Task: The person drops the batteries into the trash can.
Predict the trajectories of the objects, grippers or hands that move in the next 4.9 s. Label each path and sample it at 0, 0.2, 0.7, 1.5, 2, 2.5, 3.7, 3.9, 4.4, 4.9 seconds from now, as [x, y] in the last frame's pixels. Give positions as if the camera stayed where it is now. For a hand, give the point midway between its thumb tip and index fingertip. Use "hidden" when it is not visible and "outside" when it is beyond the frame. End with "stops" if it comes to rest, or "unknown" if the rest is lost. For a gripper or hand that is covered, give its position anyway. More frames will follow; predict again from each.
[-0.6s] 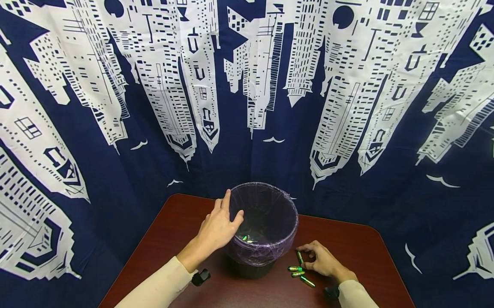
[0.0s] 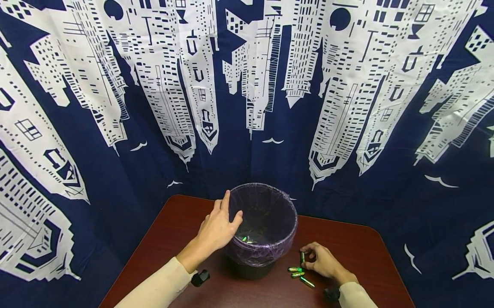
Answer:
green and gold battery: [303, 258] [304, 257] [310, 248] [315, 225] [309, 209] [298, 200] [267, 190] [258, 221] hidden hidden
right hand: [306, 259] [307, 258] [313, 249] [319, 226] [314, 211] [302, 201] [271, 191] [268, 189] [274, 190] [288, 194]

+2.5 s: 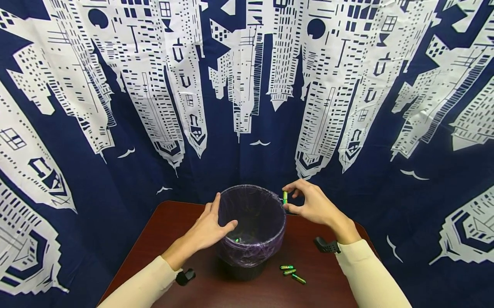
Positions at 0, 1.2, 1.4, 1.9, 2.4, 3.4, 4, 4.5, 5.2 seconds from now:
green and gold battery: [286, 198] [256, 190] [248, 221] hidden hidden hidden hidden hidden hidden
right hand: [289, 199] [259, 191] [257, 189] [262, 189] [275, 193] [302, 227] [304, 252] [305, 268] [305, 279]

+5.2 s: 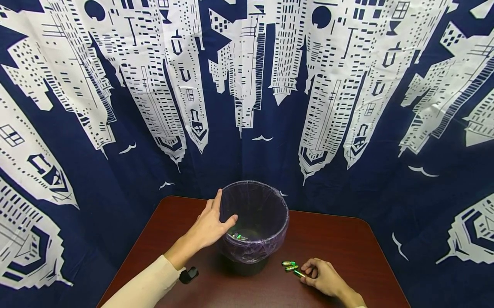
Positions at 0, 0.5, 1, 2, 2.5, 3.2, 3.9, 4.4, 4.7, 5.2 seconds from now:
green and gold battery: [300, 275] [300, 275] [302, 277] [307, 259] [309, 239] [306, 211] [295, 193] [281, 183] [269, 181] [255, 178]
right hand: [307, 276] [309, 279] [310, 280] [314, 261] [316, 240] [315, 214] [304, 195] [289, 186] [277, 183] [262, 181]

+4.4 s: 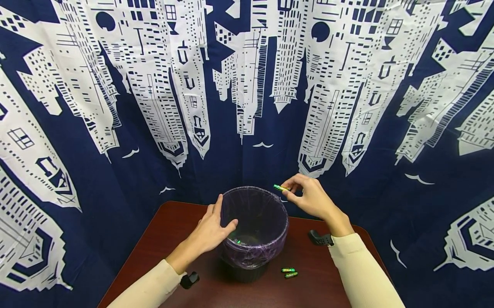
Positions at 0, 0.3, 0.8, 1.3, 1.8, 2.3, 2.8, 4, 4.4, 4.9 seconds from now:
green and gold battery: [281, 188] [269, 186] [256, 183] [244, 242] stops
right hand: [289, 191] [277, 188] [263, 186] [259, 186] [264, 189] [277, 195] [290, 207] [302, 245] [300, 260] [299, 272]

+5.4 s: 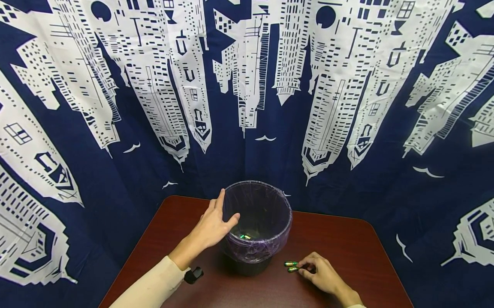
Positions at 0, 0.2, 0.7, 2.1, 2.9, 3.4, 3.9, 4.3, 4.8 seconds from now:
green and gold battery: [294, 269] [294, 269] [295, 269] [298, 273] [301, 240] [303, 218] [301, 196] [292, 185] [273, 178]
right hand: [303, 272] [304, 272] [304, 272] [306, 275] [310, 243] [311, 222] [310, 200] [299, 189] [282, 181]

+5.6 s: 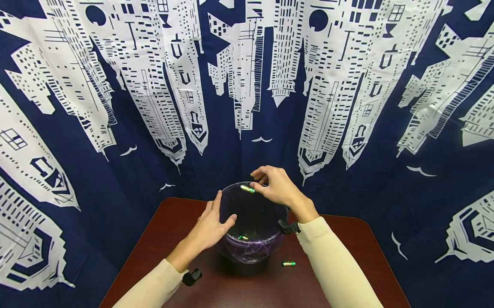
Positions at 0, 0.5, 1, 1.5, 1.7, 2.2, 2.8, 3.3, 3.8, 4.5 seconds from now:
right hand: [257, 181] [261, 182] [275, 185] [291, 197] [295, 203] [298, 221] [298, 237] [293, 251] [290, 262] [293, 268]

